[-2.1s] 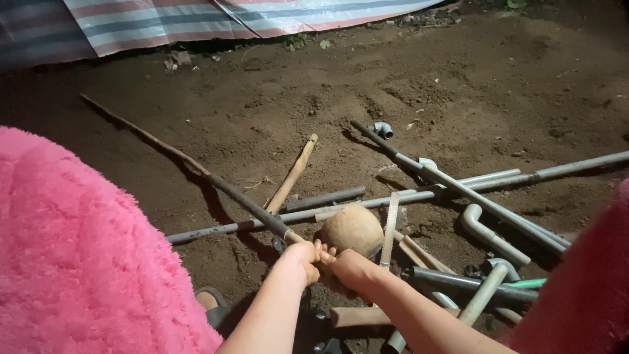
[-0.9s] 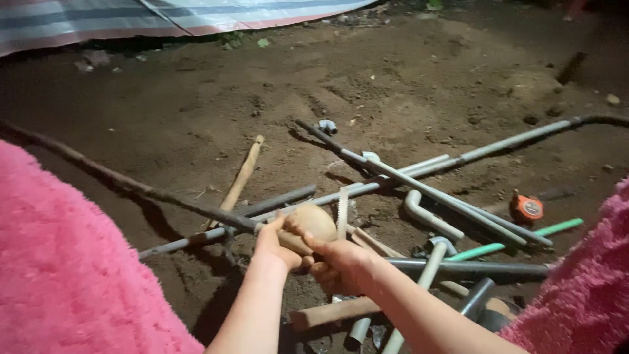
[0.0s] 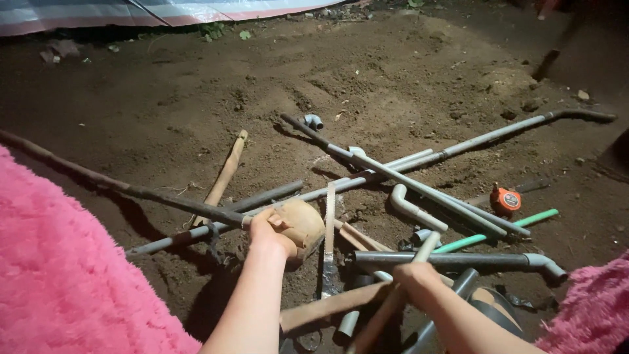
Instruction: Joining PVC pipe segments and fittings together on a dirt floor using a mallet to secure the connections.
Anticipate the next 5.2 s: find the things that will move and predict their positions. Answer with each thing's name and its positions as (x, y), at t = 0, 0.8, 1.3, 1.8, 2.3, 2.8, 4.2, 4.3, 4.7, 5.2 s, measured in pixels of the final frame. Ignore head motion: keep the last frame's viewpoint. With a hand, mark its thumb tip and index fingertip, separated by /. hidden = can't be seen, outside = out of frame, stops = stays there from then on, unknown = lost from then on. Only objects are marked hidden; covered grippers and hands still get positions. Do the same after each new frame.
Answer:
long wooden stick with dark pipe sleeve: (147, 195) (148, 191) (146, 195) (141, 194) (135, 195) (134, 191) (163, 193) (166, 193) stops
short off-white PVC pipe: (400, 287) (403, 228) (402, 217) stops
thick dark gray PVC pipe: (434, 320) (434, 320) (455, 316) (416, 308) (383, 327) (430, 295) (449, 274) (451, 272) (459, 254) (458, 250)
left hand: (274, 208)/(268, 222) (276, 202)/(272, 213) (273, 207)/(269, 218) (273, 204)/(266, 218) (271, 206)/(266, 220) (261, 199)/(255, 211) (250, 183)/(257, 196) (248, 187)/(256, 201) (258, 197)/(264, 209) (255, 187)/(269, 194)
right hand: (399, 276)/(411, 279) (406, 241)/(410, 241) (411, 336)/(413, 337) (389, 307)/(360, 298) (359, 311)/(364, 298) (365, 272)/(358, 270) (344, 264)/(329, 223) (345, 266)/(330, 226) (354, 257)/(342, 227) (354, 260)/(342, 229)

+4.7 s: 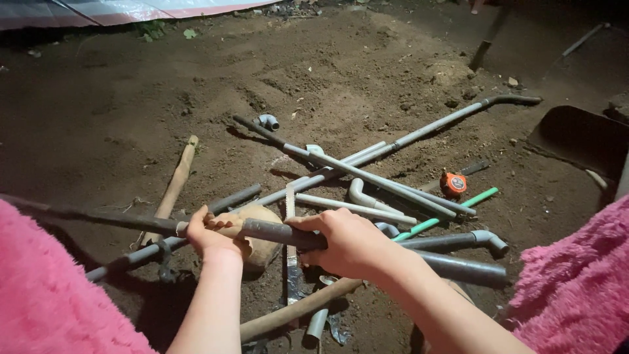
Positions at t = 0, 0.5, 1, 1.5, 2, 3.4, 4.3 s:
left hand: (207, 205)/(214, 217) (204, 196)/(220, 201) (190, 196)/(218, 210) (196, 195)/(216, 214) (205, 196)/(218, 212) (213, 198)/(219, 215) (226, 212)/(226, 222)

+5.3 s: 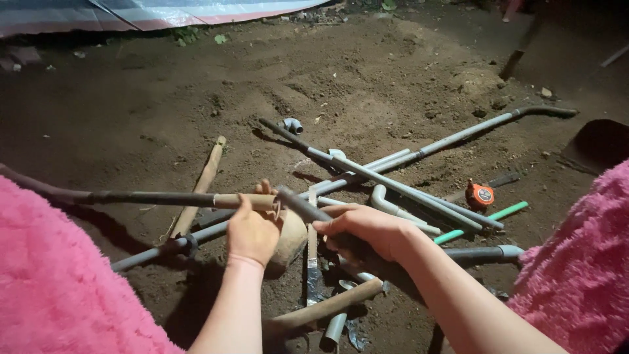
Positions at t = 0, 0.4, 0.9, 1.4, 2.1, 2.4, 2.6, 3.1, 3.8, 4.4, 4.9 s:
long wooden stick with dark pipe sleeve: (123, 197) (114, 202) (103, 206) (87, 211) (91, 211) (94, 210) (96, 210) (94, 210) (105, 206) (104, 208) (93, 211)
thick dark gray PVC pipe: (369, 256) (362, 247) outside stops
left hand: (242, 191)/(259, 183) (258, 203)/(267, 201) (268, 219)/(261, 227) (265, 239)/(263, 239) (269, 232)/(269, 242) (258, 219)/(262, 232) (258, 217)/(258, 231) (257, 221)/(264, 230) (246, 227)/(253, 223) (274, 223)/(263, 240) (265, 220)/(277, 236)
right hand: (314, 230)/(309, 227) (326, 236)/(330, 226) (294, 233)/(292, 229) (277, 240)/(277, 249) (300, 244)/(307, 244) (300, 239)/(301, 251) (283, 228)/(270, 261) (274, 225)/(275, 247) (285, 224)/(291, 238) (275, 231)/(284, 246) (269, 226)/(279, 240)

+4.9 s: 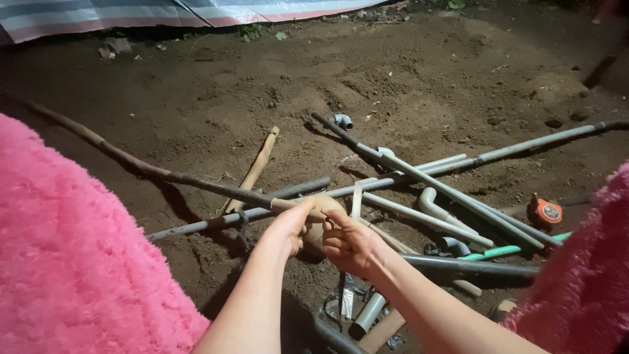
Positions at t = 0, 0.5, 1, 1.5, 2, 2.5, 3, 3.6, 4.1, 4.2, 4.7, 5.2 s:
long wooden stick with dark pipe sleeve: (177, 177) (180, 176) (188, 180) (191, 181) (189, 175) (187, 176) (185, 179) (181, 182) (180, 183) (182, 183) stops
thick dark gray PVC pipe: (332, 336) (332, 336) (332, 336) (332, 336) (332, 336) (332, 336) (332, 336) (331, 328) (373, 296) (380, 285) (438, 289) (440, 290)
left hand: (317, 206)/(326, 223) (323, 201)/(322, 216) (319, 208)/(314, 228) (347, 219)/(343, 214) (339, 221)/(338, 216) (341, 220)/(340, 211) (273, 189)/(302, 197) (268, 190)/(277, 202) (265, 202)/(268, 212) (271, 211)/(264, 220) (328, 230)/(315, 247) (331, 238)/(308, 251)
right hand: (320, 212)/(328, 226) (322, 209)/(326, 224) (328, 228)/(332, 242) (320, 173)/(310, 200) (315, 174)/(305, 216) (338, 185)/(329, 214) (362, 246)/(349, 244) (314, 343)/(328, 322) (333, 296)/(339, 292) (347, 287)/(345, 285) (391, 285)/(388, 285) (380, 278)/(383, 278)

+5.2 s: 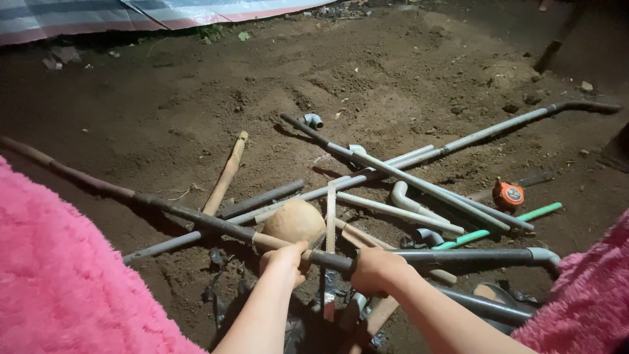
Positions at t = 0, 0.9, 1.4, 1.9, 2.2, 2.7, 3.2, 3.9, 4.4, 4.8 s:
long wooden stick with dark pipe sleeve: (145, 200) (147, 198) (147, 198) (145, 195) (144, 193) (138, 191) (123, 194) (130, 185) (124, 189) (113, 200)
thick dark gray PVC pipe: (418, 286) (430, 276) (419, 280) (422, 270) (408, 274) (386, 280) (354, 288) (347, 271) (336, 265) (343, 295)
left hand: (308, 242)/(287, 258) (305, 250)/(302, 246) (308, 232)/(306, 233) (299, 224)/(291, 223) (288, 217)/(292, 219) (287, 236)/(287, 221) (186, 227)/(215, 223) (196, 208)/(215, 214) (197, 209)/(214, 219) (206, 228)/(211, 238)
right hand: (360, 279)/(364, 277) (361, 273)/(361, 270) (341, 278)/(350, 272) (343, 272)/(348, 260) (332, 272)/(342, 265) (337, 260)/(336, 261) (306, 276)/(272, 240) (280, 266)/(265, 237) (272, 251)/(262, 233) (274, 279)/(281, 256)

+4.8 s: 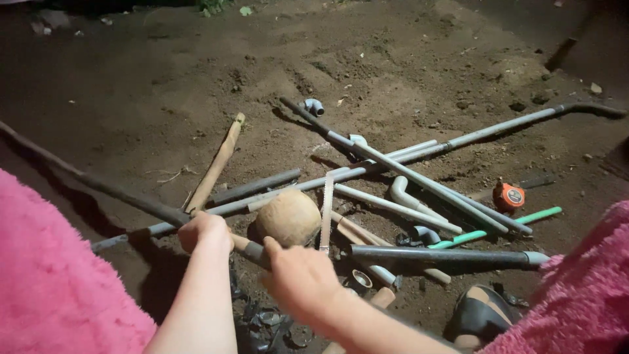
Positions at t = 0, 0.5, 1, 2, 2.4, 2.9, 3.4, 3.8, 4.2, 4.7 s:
long wooden stick with dark pipe sleeve: (93, 182) (112, 166) (116, 166) (115, 167) (104, 168) (104, 177) (115, 172) (109, 171) (109, 174) (95, 169)
thick dark gray PVC pipe: (339, 310) (344, 298) (340, 294) (324, 293) (317, 296) (307, 275) (307, 285) (301, 291) (298, 294) (303, 288)
left hand: (194, 216)/(200, 226) (193, 184)/(208, 203) (204, 190)/(203, 207) (205, 195)/(202, 211) (201, 194)/(197, 210) (200, 204)/(202, 204) (195, 197)/(190, 211) (197, 206)/(191, 219) stops
right hand: (263, 277)/(272, 251) (279, 266)/(271, 250) (277, 270)/(263, 232) (258, 260)/(245, 234) (252, 265)/(239, 246) (257, 272)/(232, 236) (251, 269)/(238, 239) (250, 278)/(238, 246) (244, 274)/(234, 245) (245, 275)/(237, 240)

